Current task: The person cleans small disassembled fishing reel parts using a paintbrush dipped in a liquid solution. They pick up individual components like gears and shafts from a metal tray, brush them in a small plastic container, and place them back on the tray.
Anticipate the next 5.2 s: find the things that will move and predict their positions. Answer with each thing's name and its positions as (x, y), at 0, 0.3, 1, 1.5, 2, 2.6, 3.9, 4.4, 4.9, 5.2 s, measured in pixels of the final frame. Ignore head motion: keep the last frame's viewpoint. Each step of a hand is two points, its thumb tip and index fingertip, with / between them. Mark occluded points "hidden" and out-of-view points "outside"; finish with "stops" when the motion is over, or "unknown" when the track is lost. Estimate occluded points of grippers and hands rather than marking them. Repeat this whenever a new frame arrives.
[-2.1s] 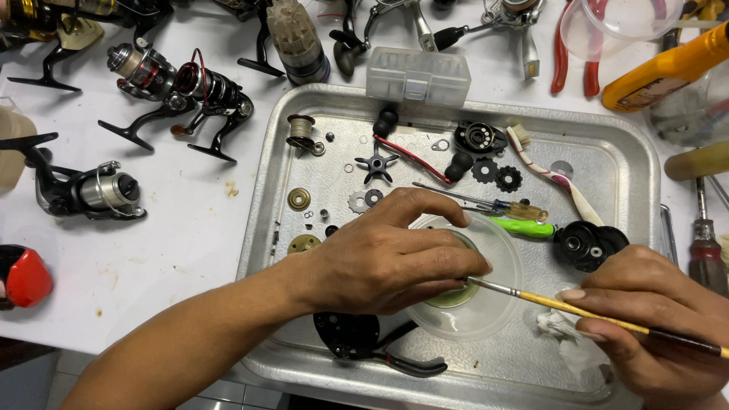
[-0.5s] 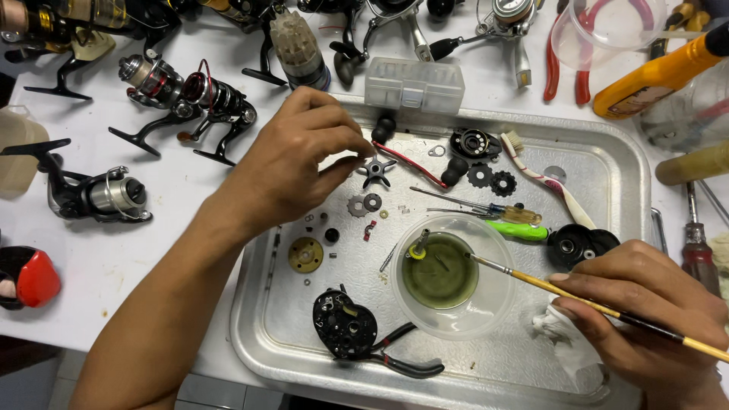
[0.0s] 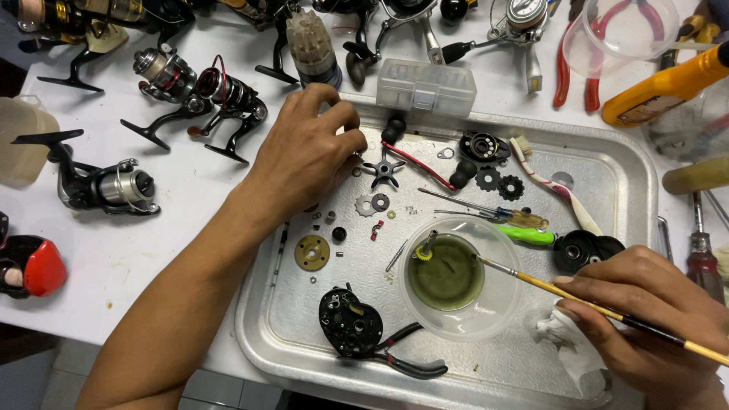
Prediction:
yellow-handled paintbrush: (617, 317) (618, 318) (611, 314) (613, 329) (619, 325) (626, 302) (611, 323) (624, 323) (570, 347) (588, 338)
left hand: (364, 152)/(356, 141) (363, 153)/(359, 144) (440, 264)/(422, 249) (486, 260)/(469, 258) (472, 254)/(462, 247) (451, 269)/(448, 241) (460, 265)/(441, 262) (455, 266)/(442, 257) (464, 292)/(453, 280) (459, 310)/(459, 278)
right hand: (559, 300)/(562, 283) (558, 300)/(562, 285) (533, 295)/(535, 278) (528, 301)/(530, 284) (537, 299)/(535, 286) (528, 286)/(520, 277) (533, 308)/(511, 289) (552, 305)/(522, 291) (484, 301)/(489, 293) (497, 294)/(493, 289)

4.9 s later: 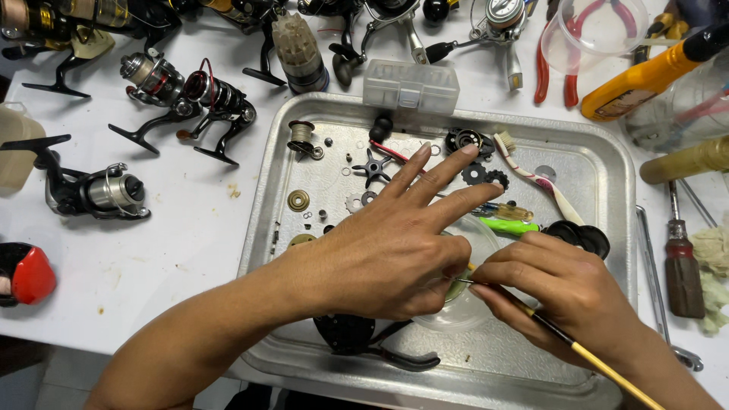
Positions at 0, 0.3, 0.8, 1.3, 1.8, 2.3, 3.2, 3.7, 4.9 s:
yellow-handled paintbrush: (554, 328) (570, 319) (612, 301) (606, 299) (601, 304) (602, 298) (640, 280) (637, 285) (625, 297)
small thin metal shaft: (462, 281) (468, 275) hidden hidden hidden hidden hidden (452, 248) (447, 246)
left hand: (452, 280)/(442, 270) (448, 298)/(447, 267) (445, 255)/(419, 260) (439, 250)/(422, 260) (431, 251)/(429, 261) (439, 254)/(429, 253) (452, 254)/(444, 239) (443, 251)/(439, 241) (439, 243)/(438, 235)
right hand: (472, 288)/(477, 281) (484, 281)/(480, 276) (526, 286)/(514, 275) (526, 289)/(511, 282) (523, 295)/(504, 285) (524, 288)/(505, 279) (536, 270)/(509, 271) (535, 268)/(509, 267) (532, 278)/(507, 265)

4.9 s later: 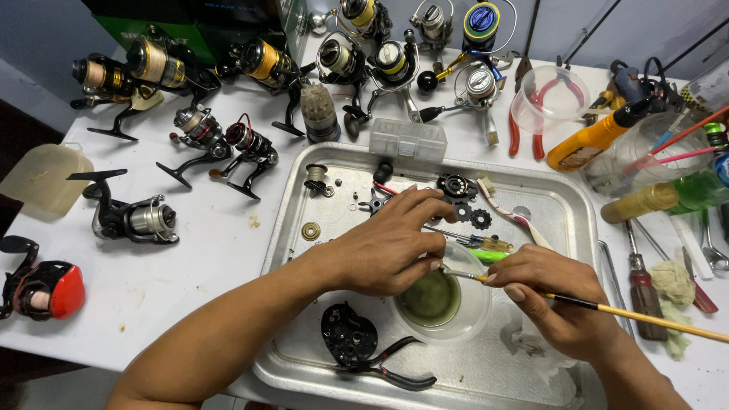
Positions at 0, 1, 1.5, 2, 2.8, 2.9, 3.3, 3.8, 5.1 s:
yellow-handled paintbrush: (583, 303) (589, 298) (584, 300) (582, 302) (584, 304) (584, 303) (584, 306) (580, 306) (561, 341)
small thin metal shaft: (441, 268) (443, 270) (443, 268) (444, 273) (442, 273) (443, 273) (443, 270) (442, 273) (474, 296)
left hand: (434, 264)/(433, 258) (433, 265)/(436, 259) (431, 264)/(439, 262) (431, 264)/(435, 266) (434, 267)/(440, 264) (438, 266)/(439, 260) (438, 267)/(438, 261) (436, 268)/(439, 262) (472, 300)/(475, 287)
right hand: (511, 289)/(491, 281) (514, 286)/(494, 284) (509, 287)/(488, 281) (507, 290)/(488, 285) (509, 296)/(488, 289) (510, 294)/(490, 287) (509, 296)/(488, 287) (506, 297)/(486, 290) (485, 306)/(478, 296)

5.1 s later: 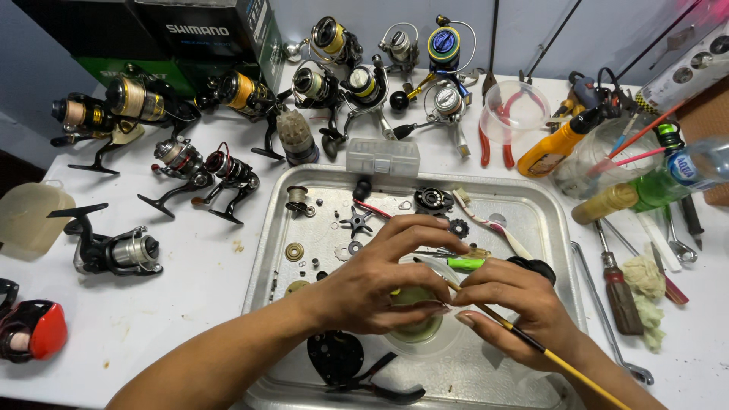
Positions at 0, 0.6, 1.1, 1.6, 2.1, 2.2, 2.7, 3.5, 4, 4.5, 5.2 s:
yellow-handled paintbrush: (533, 343) (526, 345) (530, 342) (580, 293) (566, 292) (563, 298) (561, 292) (561, 299) (558, 299) (561, 300) (552, 299)
small thin metal shaft: (449, 305) (454, 310) (445, 305) (426, 283) (429, 290) (429, 289) (429, 290) (428, 288) stops
left hand: (445, 309)/(446, 296) (441, 312)/(452, 300) (441, 305)/(436, 295) (418, 289)/(416, 284) (420, 294)/(420, 286) (421, 295)/(424, 285) (422, 292)/(423, 286) (419, 288)/(423, 282) (419, 284)/(417, 276) (417, 283)/(412, 276) (417, 280)/(411, 276)
right hand: (460, 315)/(454, 305) (457, 309)/(454, 305) (457, 306)/(453, 304) (507, 294)/(485, 291) (496, 297)/(478, 298) (489, 299)/(472, 298) (486, 298)/(476, 305) (489, 302)/(471, 299) (485, 300)/(465, 295) (490, 299)/(467, 288) (484, 296)/(464, 289)

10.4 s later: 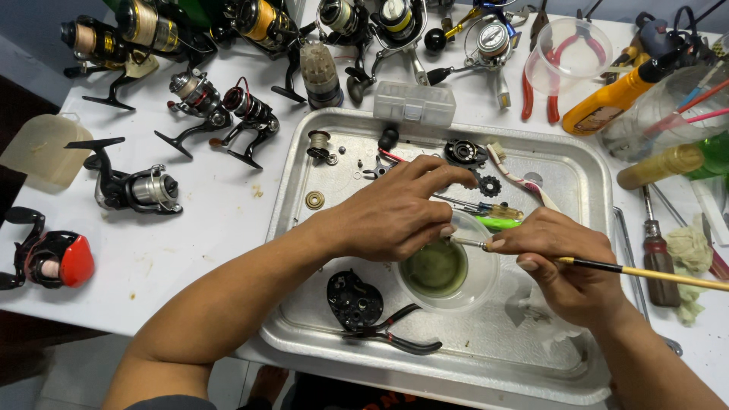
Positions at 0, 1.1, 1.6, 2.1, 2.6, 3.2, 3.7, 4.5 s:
yellow-handled paintbrush: (597, 265) (598, 262) (600, 258) (594, 259) (609, 258) (582, 296) (589, 295) (580, 289)
small thin metal shaft: (451, 237) (452, 239) (452, 239) hidden hidden (505, 262) (483, 246) (341, 149)
left hand: (452, 233)/(442, 228) (452, 235)/(447, 229) (447, 243)/(443, 230) (434, 248)/(432, 243) (446, 246)/(437, 243) (504, 259)/(511, 246) (473, 247)/(470, 236) (339, 157)/(328, 147)
right hand: (523, 258)/(494, 248) (524, 258)/(495, 249) (526, 254)/(501, 247) (515, 256)/(496, 250) (528, 253)/(507, 250) (491, 273)/(493, 258) (496, 265)/(492, 259) (495, 264)/(492, 263)

